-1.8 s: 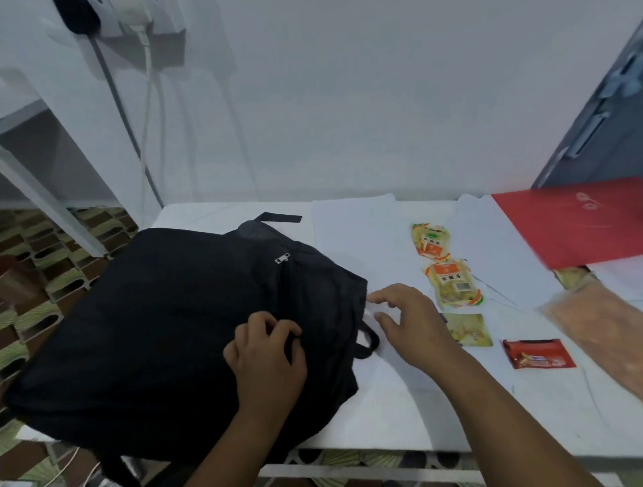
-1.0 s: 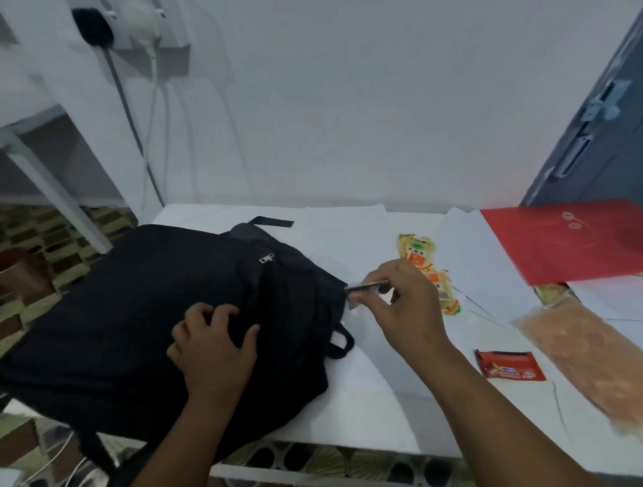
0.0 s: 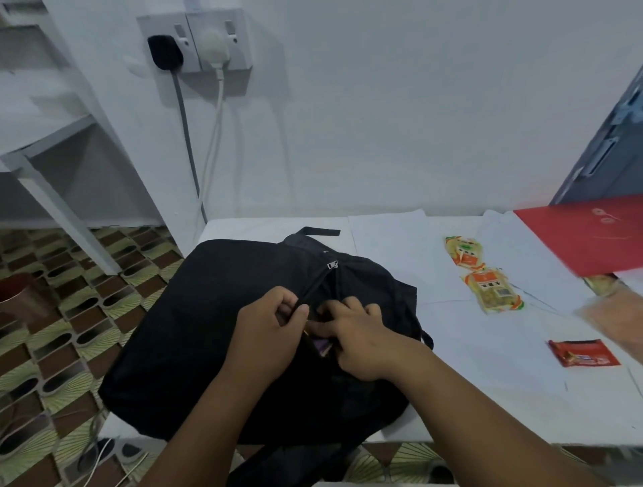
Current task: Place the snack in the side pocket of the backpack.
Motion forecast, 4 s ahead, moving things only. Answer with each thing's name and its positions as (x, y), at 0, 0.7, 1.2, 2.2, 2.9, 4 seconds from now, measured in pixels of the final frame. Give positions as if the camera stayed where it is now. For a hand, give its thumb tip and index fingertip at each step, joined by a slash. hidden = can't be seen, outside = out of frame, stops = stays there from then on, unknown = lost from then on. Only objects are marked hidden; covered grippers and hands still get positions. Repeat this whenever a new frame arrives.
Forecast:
black backpack: (261, 341) (267, 340) (278, 347) (292, 340) (388, 334) (399, 332)
yellow and purple snack packet: (320, 342) hidden hidden (377, 336) stops
orange and yellow snack packet: (493, 289) (493, 289) (493, 289) (493, 289) hidden (435, 280)
left hand: (302, 308)/(297, 317) (357, 327)/(352, 313) (356, 326)/(350, 311) (155, 277)/(152, 305) (377, 257)/(365, 254) (417, 261)/(418, 254)
right hand: (326, 339)/(300, 324) (437, 322)/(425, 308) (413, 316)/(413, 293) (383, 276)/(382, 271) (501, 260)/(487, 276) (460, 285)/(479, 266)

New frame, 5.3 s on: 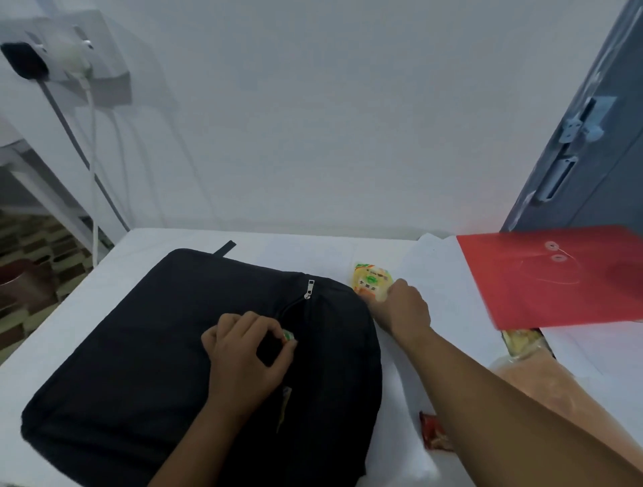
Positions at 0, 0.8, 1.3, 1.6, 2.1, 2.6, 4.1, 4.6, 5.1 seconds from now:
black backpack: (211, 377) (179, 401) (159, 411) (153, 411) (168, 402) (134, 430) (182, 410) (241, 406) (249, 412)
yellow snack packet with green logo: (372, 282) (318, 318) (269, 385) (273, 395) (273, 395) hidden hidden hidden hidden
red snack packet: (435, 432) (435, 432) (435, 432) (435, 432) (429, 433) (261, 385) hidden hidden hidden
yellow and purple snack packet: (524, 341) (524, 341) (524, 341) (524, 341) (524, 341) (524, 341) (524, 341) (524, 341) (512, 337)
left hand: (292, 343)/(281, 342) (257, 325)/(251, 324) (245, 381)/(240, 356) (247, 388)/(268, 374) (268, 406)/(272, 388) (235, 393)/(238, 373) (339, 404)/(340, 377) (377, 411)/(361, 376) (379, 411)/(363, 379)
right hand: (359, 291)/(389, 296) (338, 320)/(338, 304) (261, 394)/(260, 365) (389, 406)/(373, 377) (418, 437)/(431, 415) (261, 394)/(266, 367) (434, 387)/(416, 370) (527, 352)/(552, 358) (506, 349)/(527, 343)

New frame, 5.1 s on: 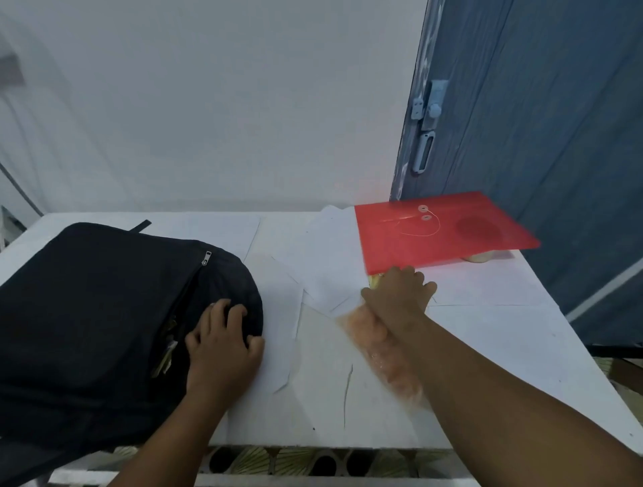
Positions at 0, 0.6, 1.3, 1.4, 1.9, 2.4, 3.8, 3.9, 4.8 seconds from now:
black backpack: (111, 336) (101, 337) (52, 340) (35, 340) outside outside (155, 338) (155, 338) (65, 341)
yellow and purple snack packet: (377, 280) (296, 277) (150, 324) (148, 314) (150, 311) (150, 312) hidden hidden hidden
large clear bag of peach-colored snack: (387, 351) (387, 351) (387, 351) (387, 351) (387, 351) (387, 351) (403, 357) (400, 351) (221, 298)
left hand: (250, 341)/(245, 321) (246, 333)/(244, 314) (114, 308)/(108, 308) (117, 305)/(108, 307) (111, 302)/(104, 303) (108, 298)/(98, 301) (386, 342)/(369, 349) (388, 338)/(371, 339) (152, 337)/(125, 310)
right hand: (369, 289)/(387, 283) (315, 265)/(302, 266) (154, 311)/(154, 293) (140, 306)/(153, 285) (154, 294)/(159, 280) (135, 295)/(153, 284) (437, 361)/(453, 375) (436, 354)/(445, 348) (230, 280)/(255, 270)

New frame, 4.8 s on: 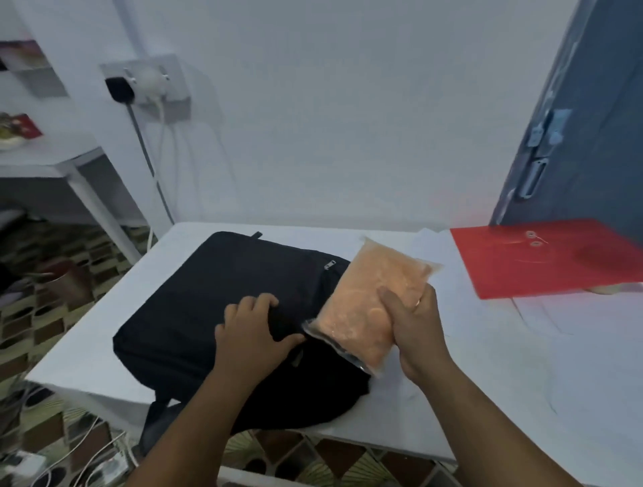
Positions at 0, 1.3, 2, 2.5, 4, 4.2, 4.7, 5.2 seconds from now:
black backpack: (246, 326) (214, 325) (215, 324) (226, 325) (240, 328) (233, 327) (231, 327) (236, 323)
large clear bag of peach-colored snack: (370, 303) (311, 302) (292, 317) hidden hidden hidden hidden hidden
left hand: (305, 332)/(279, 307) (261, 299)/(252, 307) (265, 308)/(253, 315) (290, 321)/(301, 307) (319, 276)/(330, 268) (318, 280)/(330, 271) (317, 283)/(330, 270) (255, 293)/(251, 273)
right hand: (381, 288)/(398, 280) (315, 295)/(318, 303) (290, 326)/(291, 316) (295, 354)/(289, 361) (336, 316)/(327, 316) (328, 333)/(320, 335) (308, 380)/(303, 388) (343, 343)/(366, 326)

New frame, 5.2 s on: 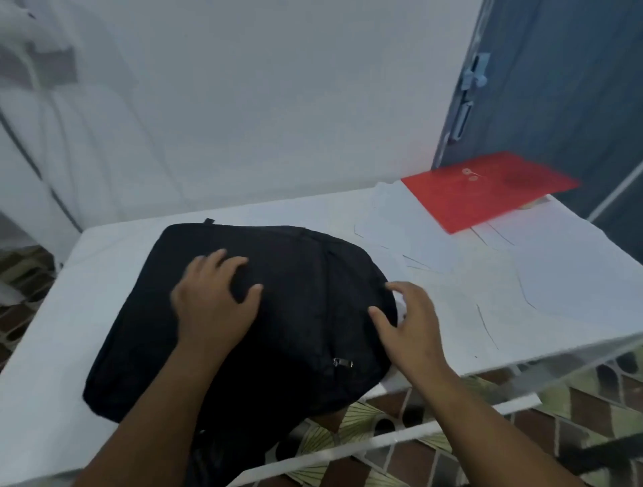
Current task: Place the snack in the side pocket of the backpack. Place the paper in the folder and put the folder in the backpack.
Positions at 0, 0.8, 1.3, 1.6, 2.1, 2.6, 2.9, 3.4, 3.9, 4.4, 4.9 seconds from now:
black backpack: (246, 321) (183, 324) outside (16, 363) (359, 266) stops
red plastic folder: (484, 189) (484, 189) (484, 189) (484, 189) (484, 189) (484, 189) (484, 189) (484, 189) (470, 193) (411, 276) (375, 306)
left hand: (261, 282)/(244, 262) (91, 291)/(81, 306) outside outside (132, 281)/(135, 260) (382, 249)/(389, 255) (454, 246)/(457, 240) (503, 229)/(481, 196) (462, 188)/(473, 176) (362, 269)/(369, 249) (343, 296)/(319, 251)
right hand: (369, 306)/(384, 283) (295, 249)/(290, 224) (169, 285)/(175, 261) (192, 303)/(219, 285) (214, 285)/(236, 257) (431, 268)/(432, 263) (515, 251)/(513, 246) (547, 211)/(548, 205) (594, 173)/(551, 183) (502, 251)/(504, 217) (491, 266)/(503, 300)

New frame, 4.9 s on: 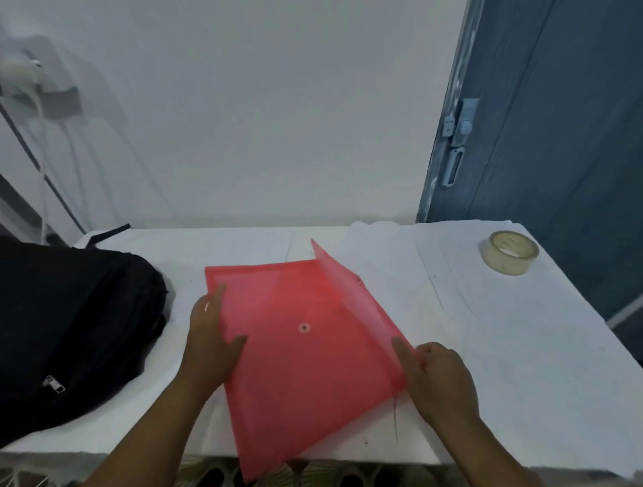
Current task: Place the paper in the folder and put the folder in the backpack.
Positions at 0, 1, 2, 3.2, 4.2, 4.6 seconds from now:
red plastic folder: (301, 351) (321, 348) (324, 353) (305, 359) (353, 340) (352, 339)
white paper sheet with punched holes: (558, 387) (558, 387) (558, 387) (558, 387) (554, 385) (628, 389)
left hand: (247, 337)/(231, 286) (411, 379)/(387, 339) (377, 346)/(375, 338) (392, 363)/(381, 347) (464, 380)/(436, 349) (466, 379)/(430, 344)
right hand: (399, 337)/(419, 379) (409, 369)/(422, 345) (421, 390)/(411, 344) (394, 352)/(387, 326) (608, 390)/outside outside

